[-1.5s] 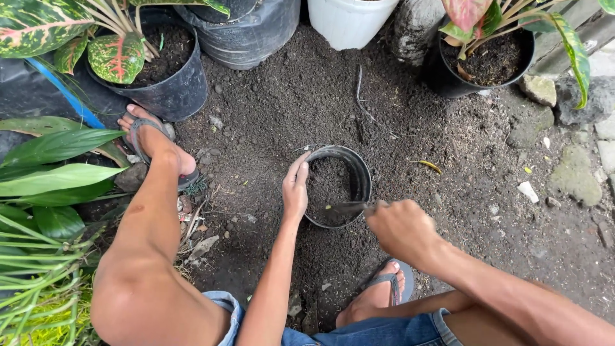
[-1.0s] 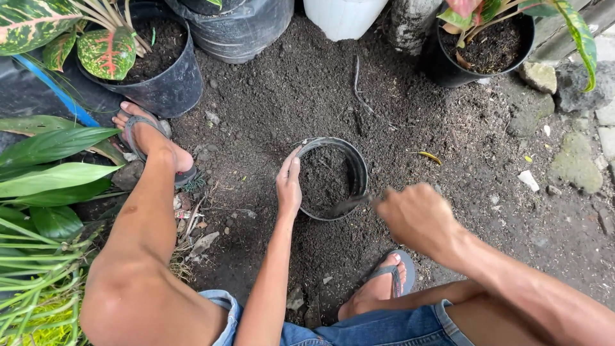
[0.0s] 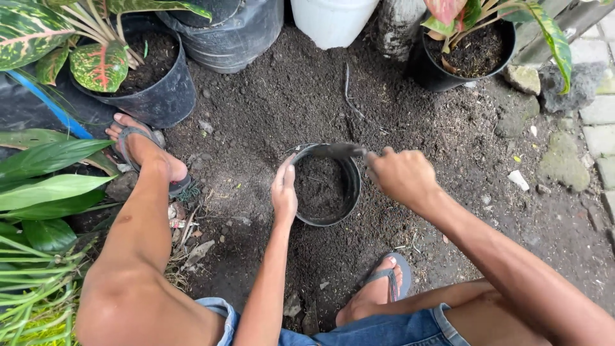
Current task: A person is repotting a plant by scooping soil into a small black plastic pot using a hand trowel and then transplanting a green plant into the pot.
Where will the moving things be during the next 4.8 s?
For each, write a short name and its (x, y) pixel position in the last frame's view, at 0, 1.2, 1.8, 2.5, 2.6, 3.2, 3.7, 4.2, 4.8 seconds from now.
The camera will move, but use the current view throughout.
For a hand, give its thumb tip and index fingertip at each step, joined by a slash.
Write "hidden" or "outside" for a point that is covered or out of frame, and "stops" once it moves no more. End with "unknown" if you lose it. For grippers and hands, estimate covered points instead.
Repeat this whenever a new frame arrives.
small black plastic pot: (323, 185) (327, 181) (323, 183) (327, 180) (327, 180) (338, 187) (346, 186) (320, 178) (324, 180)
metal hand trowel: (359, 153) (360, 192) (387, 147) (359, 182) (358, 203) (370, 175) (354, 204) (342, 196) (400, 121)
left hand: (291, 167)/(295, 155) (295, 161)/(299, 149) (290, 164)/(295, 154) (298, 159)/(301, 148) (297, 159)/(301, 149) (315, 166)/(317, 155) (330, 172)/(330, 156) (283, 163)/(286, 153) (287, 164)/(291, 154)
right hand: (378, 168)/(380, 168) (373, 196)/(373, 194) (404, 159)/(400, 155) (389, 206)/(384, 197) (386, 220)/(381, 209) (386, 190)/(393, 188) (352, 220)/(356, 216) (352, 206)/(354, 210) (410, 141)/(417, 138)

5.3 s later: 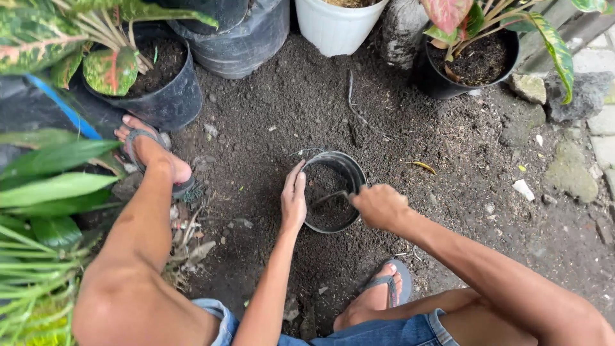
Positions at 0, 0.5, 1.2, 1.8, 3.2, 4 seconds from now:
small black plastic pot: (331, 191) (337, 194) (353, 196) (327, 182) (328, 187) (328, 193)
metal hand trowel: (346, 195) (350, 190) (364, 225) (362, 205) (341, 205) (363, 182)
left hand: (304, 174)/(306, 162) (311, 177)/(314, 165) (351, 194)/(352, 178) (294, 162)/(296, 152) (297, 174)/(300, 158) (294, 175)/(299, 163)
right hand: (372, 210)/(366, 198) (366, 206)/(366, 198) (363, 241)/(367, 238) (374, 214)/(371, 217) (363, 218)/(361, 216) (388, 202)/(396, 202)

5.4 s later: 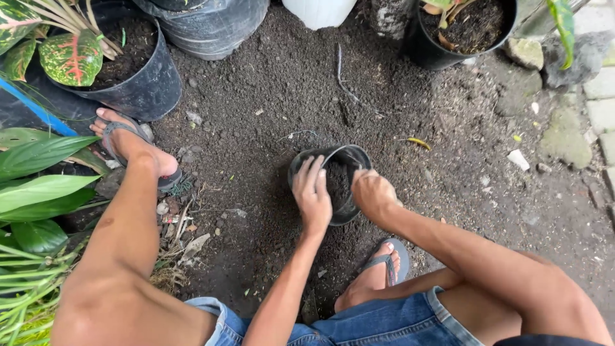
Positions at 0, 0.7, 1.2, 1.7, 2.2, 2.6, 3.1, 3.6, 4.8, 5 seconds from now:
small black plastic pot: (333, 184) (336, 182) (329, 180) (314, 179) (319, 178) (320, 190) (332, 186) (323, 173) (327, 187) (326, 187)
metal hand trowel: (357, 169) (337, 211) (344, 198) (378, 137) (365, 170) (335, 186) (350, 191) (338, 200) (351, 166) (338, 192)
left hand: (320, 173)/(321, 157) (317, 175)/(318, 160) (297, 168)/(299, 154) (273, 168)/(276, 156) (286, 168)/(285, 154) (288, 176)/(289, 161) (306, 177)/(304, 161) (281, 164)/(292, 147) (303, 175)/(301, 160) (299, 176)/(297, 159)
right hand: (367, 182)/(372, 176) (334, 223)/(346, 230) (359, 218)/(357, 209) (381, 143)/(390, 158) (394, 189)/(385, 182) (362, 203)/(353, 186) (360, 214)/(360, 199) (351, 223)/(347, 213) (364, 191)/(360, 174) (361, 207)/(352, 194)

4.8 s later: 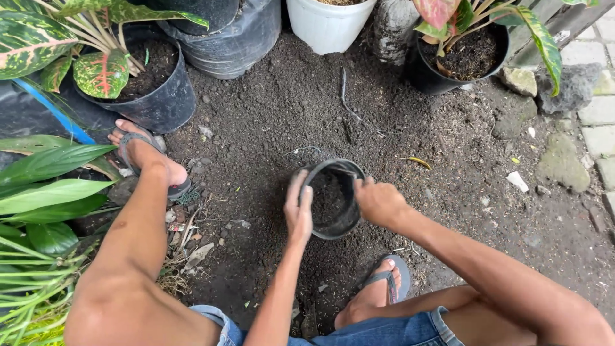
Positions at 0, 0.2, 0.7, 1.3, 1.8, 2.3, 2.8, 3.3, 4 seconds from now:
small black plastic pot: (331, 198) (329, 198) (334, 202) (330, 198) (320, 191) (317, 190) stops
metal hand trowel: (354, 178) (341, 203) (360, 192) (335, 215) (340, 215) (379, 157) (413, 175) (385, 166) (364, 168)
left hand: (308, 186)/(306, 171) (304, 186)/(302, 171) (326, 199)/(325, 180) (302, 192)/(301, 176) (282, 183)/(286, 170) (280, 183)/(279, 171) (312, 180)/(312, 177) (315, 170)/(314, 167) (293, 171)/(292, 169)
right hand: (366, 202)/(362, 185) (363, 218)/(354, 205) (368, 208)/(370, 198) (333, 240)/(341, 229) (350, 226)/(352, 233) (388, 164)/(398, 183) (426, 192)/(436, 198) (401, 190)/(415, 188) (383, 193)/(392, 192)

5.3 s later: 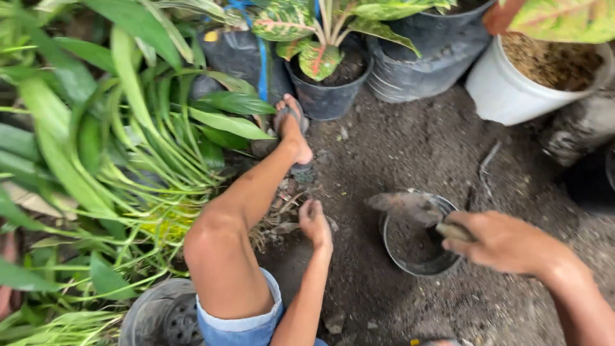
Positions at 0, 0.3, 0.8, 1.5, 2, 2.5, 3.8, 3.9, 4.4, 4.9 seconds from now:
small black plastic pot: (421, 233) (414, 234) (430, 250) (439, 263) (433, 256) (424, 240) (430, 253) (436, 256) (439, 257) (433, 246)
metal hand trowel: (432, 221) (457, 237) (465, 242) (451, 284) (420, 271) (422, 266) (467, 259) (460, 266) (431, 277) (479, 283)
left hand: (316, 200)/(312, 196) (401, 210)/(390, 200) (416, 229)/(428, 217) (448, 254)/(454, 235) (427, 236)/(432, 221) (412, 207)/(415, 201) (429, 230)/(432, 216) (439, 240)/(443, 224) (443, 237)/(442, 219) (419, 217)/(417, 208)
right hand: (450, 242)/(457, 248) (470, 269)/(476, 261) (484, 276)/(474, 255) (434, 298)/(448, 289) (408, 276)/(416, 278) (419, 279)/(415, 285) (460, 298)/(465, 279) (452, 296)/(457, 280) (424, 290)/(425, 287) (490, 289)/(476, 297)

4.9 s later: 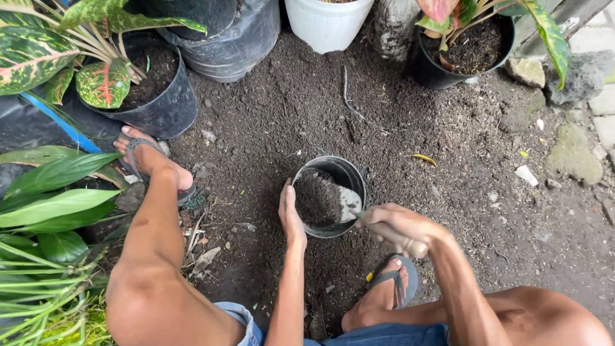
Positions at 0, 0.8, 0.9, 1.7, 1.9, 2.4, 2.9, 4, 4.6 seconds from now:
small black plastic pot: (330, 196) (327, 201) (332, 207) (328, 204) (329, 207) (334, 208) (331, 204) (329, 208) (332, 201)
metal hand trowel: (359, 215) (353, 189) (345, 192) (319, 227) (322, 225) (334, 220) (344, 213) (345, 217) (364, 213)
left hand: (293, 188)/(291, 179) (304, 185)/(302, 171) (312, 192)/(308, 175) (302, 191)/(299, 175) (307, 195)/(304, 178) (314, 196)/(311, 180) (315, 192)/(312, 177) (312, 193)/(309, 177) (315, 189)/(312, 172)
right hand: (368, 215)/(364, 228) (362, 221)/(364, 207) (354, 223)/(355, 207) (332, 237)/(329, 229) (343, 235)/(330, 227) (347, 230)/(348, 225) (367, 216)/(368, 215) (368, 214)/(372, 218) (388, 208)/(389, 208)

